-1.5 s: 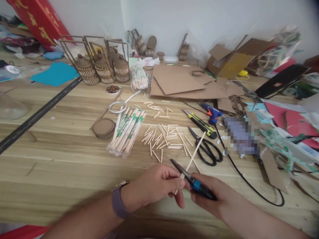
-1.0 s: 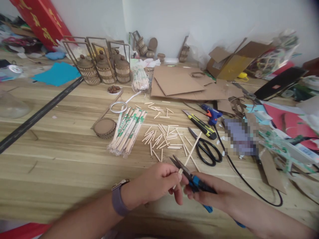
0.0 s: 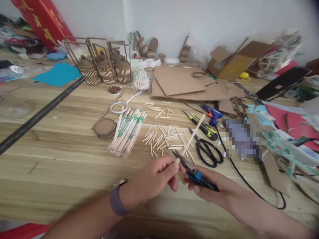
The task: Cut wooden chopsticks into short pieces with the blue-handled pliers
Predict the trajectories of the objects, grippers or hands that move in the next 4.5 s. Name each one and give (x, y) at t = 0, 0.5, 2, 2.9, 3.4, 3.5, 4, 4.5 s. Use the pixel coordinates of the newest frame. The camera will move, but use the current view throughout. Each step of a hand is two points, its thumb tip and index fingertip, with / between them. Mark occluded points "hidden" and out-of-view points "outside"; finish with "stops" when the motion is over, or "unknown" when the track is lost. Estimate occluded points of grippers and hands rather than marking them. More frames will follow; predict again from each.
blue-handled pliers: (196, 175) (187, 151) (180, 160) (174, 159) (205, 171) (209, 179) (195, 179) (193, 178)
wooden chopstick: (190, 141) (191, 145) (182, 153) (170, 143) (174, 146) (177, 150) (185, 160) (186, 162)
small bunch of short chopstick pieces: (176, 165) (171, 161) (169, 167) (168, 164) (169, 161) (171, 164) (176, 173) (176, 175)
left hand: (180, 162)/(181, 175) (171, 162)/(172, 169) (176, 159)/(176, 170) (179, 157)/(177, 162) (179, 156)/(175, 166) (181, 160)/(180, 170) (187, 171)/(184, 183) (190, 173)/(184, 185)
right hand: (190, 184)/(185, 181) (182, 153)/(181, 150) (180, 165)/(169, 150) (168, 164)/(169, 145) (195, 177)/(191, 170) (202, 187)/(197, 181) (189, 190)/(181, 186) (189, 190)/(183, 190)

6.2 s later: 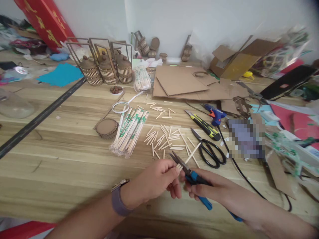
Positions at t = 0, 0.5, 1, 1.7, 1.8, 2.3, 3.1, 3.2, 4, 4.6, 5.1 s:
blue-handled pliers: (192, 177) (192, 174) (192, 152) (180, 153) (180, 153) (192, 153) (182, 162) (183, 163) (178, 158) (206, 173) (196, 177)
wooden chopstick: (188, 159) (189, 157) (185, 153) (186, 153) (186, 153) (182, 160) (173, 163) (174, 163) (171, 156) (176, 154) (185, 163)
small bunch of short chopstick pieces: (177, 170) (178, 167) (173, 159) (171, 158) (171, 158) (175, 162) (170, 165) (170, 165) (171, 167) (171, 162) (178, 173)
left hand: (189, 166)/(181, 179) (184, 164)/(179, 176) (172, 160)/(171, 170) (167, 162)/(165, 168) (167, 161)/(165, 168) (177, 161)/(167, 174) (181, 162)/(176, 171) (183, 165)/(177, 174) (183, 158)/(178, 165) (183, 157)/(178, 165) (190, 171)/(184, 182)
right hand: (190, 190)/(186, 187) (186, 186)/(183, 184) (187, 157)/(185, 151) (178, 154)/(181, 156) (178, 154)/(181, 156) (184, 155)/(187, 160) (180, 167)/(169, 146) (179, 168)/(167, 148) (168, 166)/(171, 143) (198, 180)/(192, 177) (194, 189)/(189, 188)

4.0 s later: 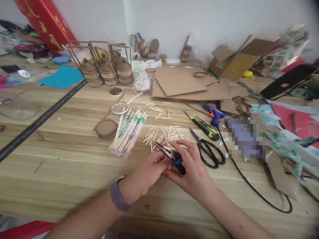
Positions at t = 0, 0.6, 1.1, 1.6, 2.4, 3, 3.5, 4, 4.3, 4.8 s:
blue-handled pliers: (175, 158) (203, 173) (194, 177) (190, 176) (190, 177) (191, 179) (193, 171) (183, 155) (181, 157) (180, 156)
wooden chopstick: (168, 156) (173, 154) (183, 163) (183, 163) (183, 163) (185, 164) (176, 152) (176, 157) stops
small bunch of short chopstick pieces: (168, 167) (168, 162) (175, 172) (175, 173) (175, 171) (176, 171) (170, 158) stops
left hand: (180, 158)/(176, 165) (180, 157)/(176, 165) (187, 171)/(182, 181) (188, 173)/(182, 183) (184, 174)/(179, 183) (180, 172)/(177, 185) (173, 158)/(173, 170) (168, 162)/(171, 162) (161, 163)/(164, 166) (162, 164)/(164, 168)
right hand: (166, 166)/(169, 144) (195, 180)/(190, 177) (191, 189)/(186, 188) (188, 188)/(186, 190) (185, 189)/(184, 190) (189, 193)/(187, 190) (187, 179)/(184, 177) (181, 157)/(178, 154) (180, 158)/(180, 158) (179, 157)/(180, 160)

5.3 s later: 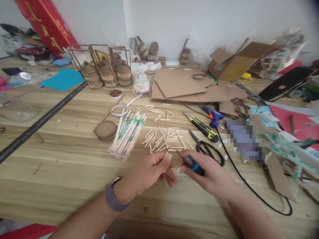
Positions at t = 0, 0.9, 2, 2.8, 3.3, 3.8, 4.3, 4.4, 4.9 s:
blue-handled pliers: (193, 165) (178, 163) (197, 148) (176, 161) (185, 158) (202, 168) (193, 170) (189, 166) (192, 162)
wooden chopstick: (181, 141) (181, 141) (187, 143) (165, 141) (164, 145) (167, 145) (158, 141) (157, 144) (159, 152)
small bunch of short chopstick pieces: (167, 160) (166, 167) (171, 159) (166, 161) (163, 163) (164, 162) (161, 155) (160, 155) (157, 155)
left hand: (175, 158)/(172, 169) (175, 158)/(173, 166) (175, 159)/(180, 169) (175, 156)/(175, 163) (173, 155)/(174, 165) (171, 154)/(178, 168) (175, 155)/(171, 160) stops
right hand: (181, 165)/(183, 170) (168, 170)/(168, 156) (184, 149)/(186, 154) (166, 169)/(166, 150) (172, 164)/(174, 154) (192, 170)/(187, 168) (177, 172)/(180, 172) (173, 171)/(176, 169) (177, 165)/(182, 166)

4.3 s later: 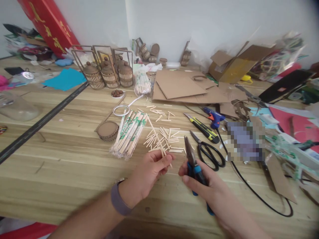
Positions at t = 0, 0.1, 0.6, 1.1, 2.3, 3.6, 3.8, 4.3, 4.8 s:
blue-handled pliers: (195, 170) (190, 167) (194, 163) (186, 172) (185, 170) (187, 172) (185, 170) stops
wooden chopstick: (159, 141) (159, 145) (160, 153) (140, 152) (136, 165) (139, 164) (144, 153) (140, 154) (137, 156)
small bunch of short chopstick pieces: (162, 155) (162, 155) (159, 155) (159, 152) (158, 159) (158, 159) (155, 152) stops
left hand: (177, 155)/(173, 160) (179, 157)/(173, 162) (177, 154)/(173, 162) (170, 150)/(167, 156) (171, 157)/(171, 161) (172, 157)/(170, 162) (172, 153)/(169, 159) stops
right hand: (179, 172)/(182, 172) (174, 171)/(178, 169) (179, 165)/(183, 166) (177, 177)/(174, 174) (176, 178)/(174, 174) (174, 169)/(169, 169) (177, 170)/(171, 171) (177, 174)/(173, 173) (176, 172)/(172, 174)

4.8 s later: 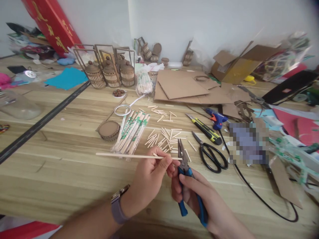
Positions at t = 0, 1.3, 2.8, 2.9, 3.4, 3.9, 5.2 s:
blue-handled pliers: (185, 173) (186, 175) (197, 153) (197, 154) (186, 162) (204, 181) (196, 191)
wooden chopstick: (139, 157) (134, 193) (183, 159) (182, 157) (163, 142) (177, 148) (192, 168)
small bunch of short chopstick pieces: (158, 156) (166, 170) (180, 182) (179, 179) (168, 161) (173, 171) (179, 189)
left hand: (173, 154)/(171, 161) (175, 168)/(177, 170) (192, 173)/(190, 189) (189, 168)/(185, 183) (177, 153)/(173, 166) (183, 165)/(182, 176) (194, 184)/(191, 201)
right hand: (178, 174)/(174, 176) (181, 181)/(176, 179) (182, 153)/(186, 152) (183, 153)/(187, 152) (169, 168)/(174, 156) (191, 185)/(192, 190) (190, 205)/(186, 206)

